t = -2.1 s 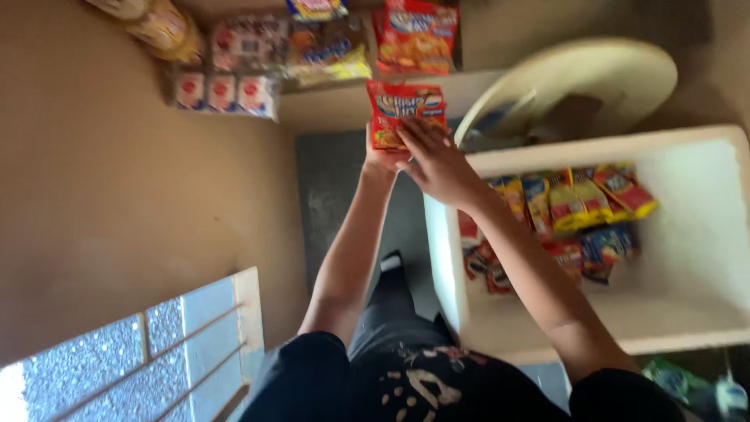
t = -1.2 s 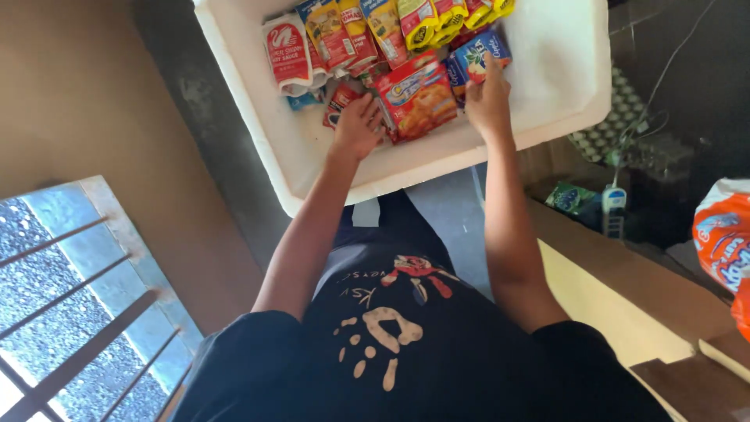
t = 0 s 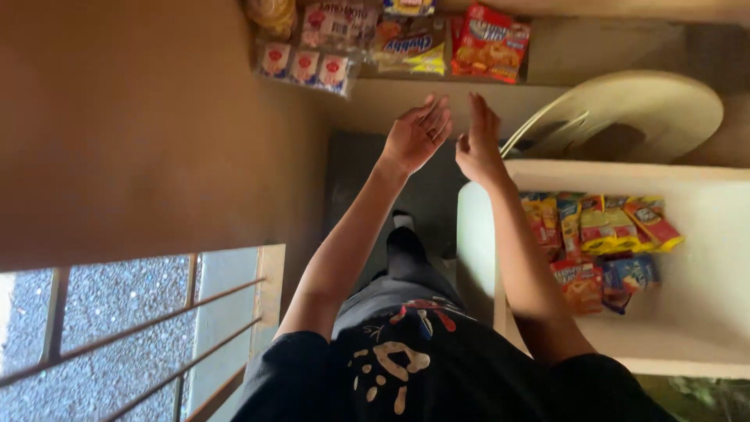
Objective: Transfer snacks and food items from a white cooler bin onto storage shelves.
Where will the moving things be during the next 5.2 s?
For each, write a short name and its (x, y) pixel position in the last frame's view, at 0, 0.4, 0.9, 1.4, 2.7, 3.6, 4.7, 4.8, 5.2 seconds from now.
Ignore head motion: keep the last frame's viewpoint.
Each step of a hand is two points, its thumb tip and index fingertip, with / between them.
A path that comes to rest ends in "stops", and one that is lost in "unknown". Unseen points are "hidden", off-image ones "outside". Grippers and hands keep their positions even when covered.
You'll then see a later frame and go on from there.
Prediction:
red Crispy Fry packet: (490, 45) (482, 40) (455, 62) (436, 124) (623, 272) (580, 234) (580, 234) (580, 234) hidden
red Crispy Fry packet: hidden hidden (497, 50) (497, 50) (497, 50) (497, 50) (539, 160) (558, 187) (576, 237)
left hand: (425, 109)/(432, 97) (435, 71)/(445, 74) (429, 64)/(461, 58) (417, 79)/(457, 62) (567, 261)/(554, 248) (477, 108)/(483, 100) (524, 117)/(571, 113) (547, 162)/(571, 157) (541, 202)/(568, 211)
right hand: (465, 136)/(475, 93) (458, 83)/(487, 34) (445, 105)/(463, 62) (455, 158)/(468, 115) (644, 298)/(674, 278) (523, 146)/(522, 105) (566, 166)/(579, 148) (586, 188)/(595, 172) (600, 243)/(613, 228)

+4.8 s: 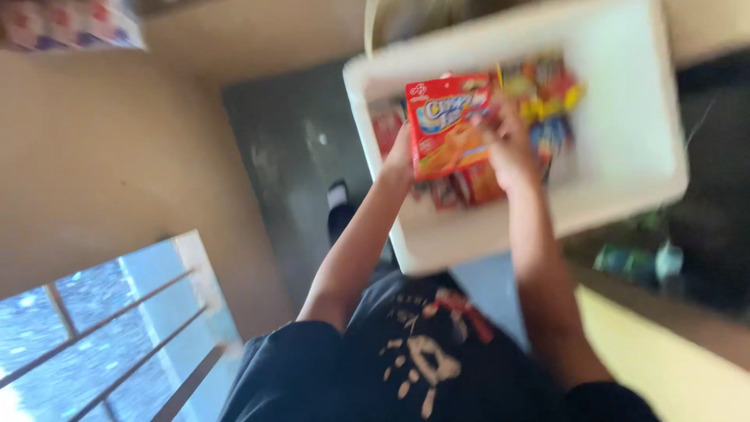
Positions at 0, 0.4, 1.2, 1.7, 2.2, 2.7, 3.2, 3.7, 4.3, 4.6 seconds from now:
red Crispy Fry packet: (482, 182) hidden hidden hidden hidden hidden hidden hidden (494, 133) (491, 130)
red Crispy Fry packet: (451, 124) (493, 164) (469, 155) (469, 155) (469, 155) (469, 155) hidden hidden hidden hidden
red Crispy Fry packet: outside outside outside outside (291, 4) (385, 87) (483, 142) (483, 169) (491, 172) (496, 168)
left hand: (427, 103)/(452, 87) (447, 141)/(478, 139) (367, 71)/(383, 57) (254, 62)/(257, 50) (271, 83)/(274, 67) (349, 70)/(382, 56) (459, 131)/(469, 139) (477, 177)/(458, 175) (485, 174)/(453, 172) (487, 169)/(478, 167)
right hand: (476, 117)/(481, 95) (518, 161)/(526, 139) (400, 103)/(390, 62) (237, 16)/outside (280, 8)/outside (383, 102)/(382, 78) (508, 128)/(513, 118) (502, 161)/(515, 140) (503, 171)/(509, 164) (508, 167)/(504, 153)

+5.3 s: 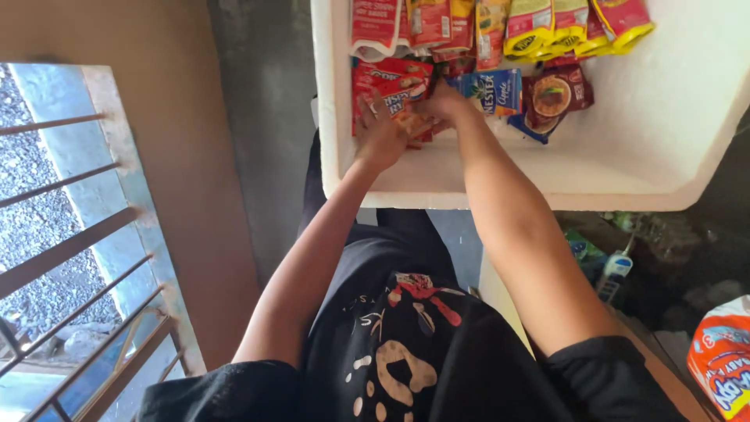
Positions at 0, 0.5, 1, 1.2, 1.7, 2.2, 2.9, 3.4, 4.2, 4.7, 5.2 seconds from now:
red Crispy Fry packet: (393, 98) (349, 52) stops
brown Chubby snack pack: hidden hidden hidden hidden outside outside (451, 63) (430, 93) stops
left hand: (405, 125)/(368, 91) (398, 70)/(402, 56) outside outside outside outside (425, 88)/(415, 80) (423, 71)/(424, 47) outside outside outside
right hand: (409, 110)/(423, 85) (444, 63)/(448, 43) outside outside outside outside (477, 66)/(495, 39) (475, 38)/(490, 5) outside outside outside

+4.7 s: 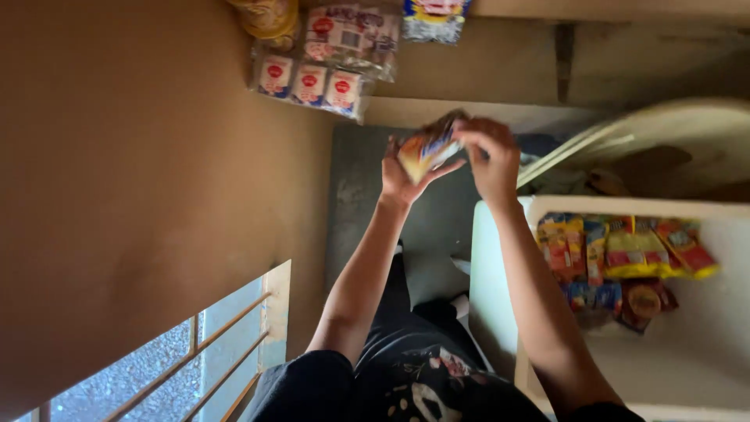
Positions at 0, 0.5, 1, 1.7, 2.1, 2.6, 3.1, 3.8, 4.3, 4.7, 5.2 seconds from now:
brown Chubby snack pack: (431, 145) (556, 210) (589, 285) (563, 281) stops
blue sunflower seeds packet: (435, 14) (435, 14) (435, 14) (435, 14) (435, 14) (435, 14) outside (441, 1) (505, 109) (577, 221) (573, 237)
left hand: (396, 132)/(429, 121) (514, 155)/(577, 162) (570, 263)/(562, 268) (575, 207)/(593, 201) (456, 131)/(471, 117) (378, 53)/(383, 37) (386, 47)/(384, 28) (402, 60)/(382, 45) (493, 129)/(496, 124) (564, 236)/(558, 231) (520, 278)/(519, 261)
right hand: (466, 140)/(458, 133) (589, 209)/(587, 197) (623, 284)/(633, 275) (605, 229)/(602, 208) (494, 140)/(489, 116) outside (391, 4)/outside outside (514, 109)/(527, 98) (586, 222)/(614, 211) (595, 252)/(620, 229)

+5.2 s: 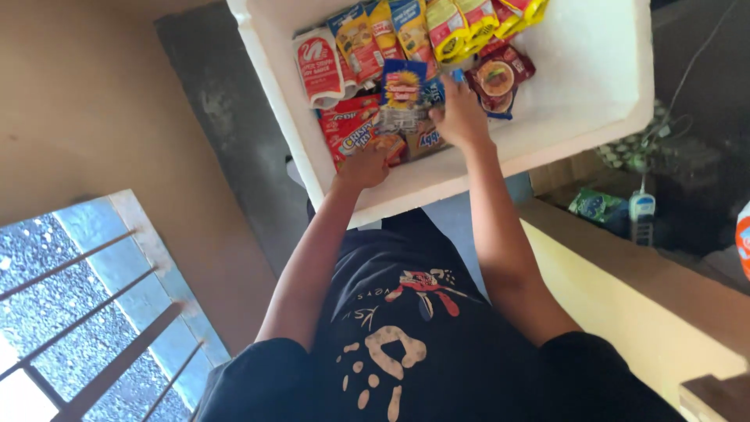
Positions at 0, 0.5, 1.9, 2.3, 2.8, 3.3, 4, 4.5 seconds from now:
blue sunflower seeds packet: hidden hidden (60, 7) (268, 55) (411, 105) (399, 140) (399, 140) hidden
left hand: (387, 171)/(383, 152) (380, 126)/(382, 107) (72, 19)/(92, 1) (281, 70)/(279, 47) (389, 118)/(377, 97) (369, 123)/(369, 107) (126, 87)/(128, 81) (86, 97)/(82, 87)
right hand: (433, 112)/(446, 73) (387, 131)/(372, 102) (164, 100)/(120, 76) (285, 90)/(294, 59) (412, 126)/(422, 102) (396, 135)/(403, 109) (151, 103)/(120, 92) (95, 23)/outside

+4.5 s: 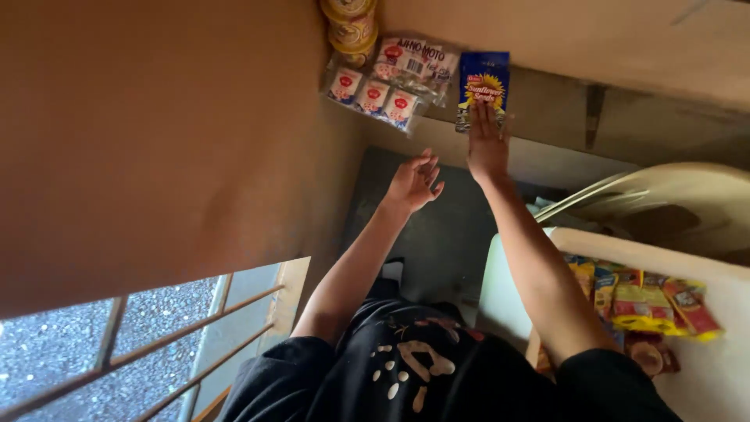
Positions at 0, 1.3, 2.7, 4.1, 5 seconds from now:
blue sunflower seeds packet: (483, 91) (610, 336) (596, 340) stops
blue sunflower seeds packet: hidden hidden (535, 104) (599, 273) (615, 328)
left hand: (426, 160)/(427, 153) (597, 335)/(593, 325) (499, 239)/(501, 202) (561, 247)/(588, 255) (543, 314)/(538, 302)
right hand: (476, 135)/(476, 102) (651, 383)/(654, 367) (541, 245)/(537, 236) (597, 296)/(603, 277) (647, 371)/(661, 359)

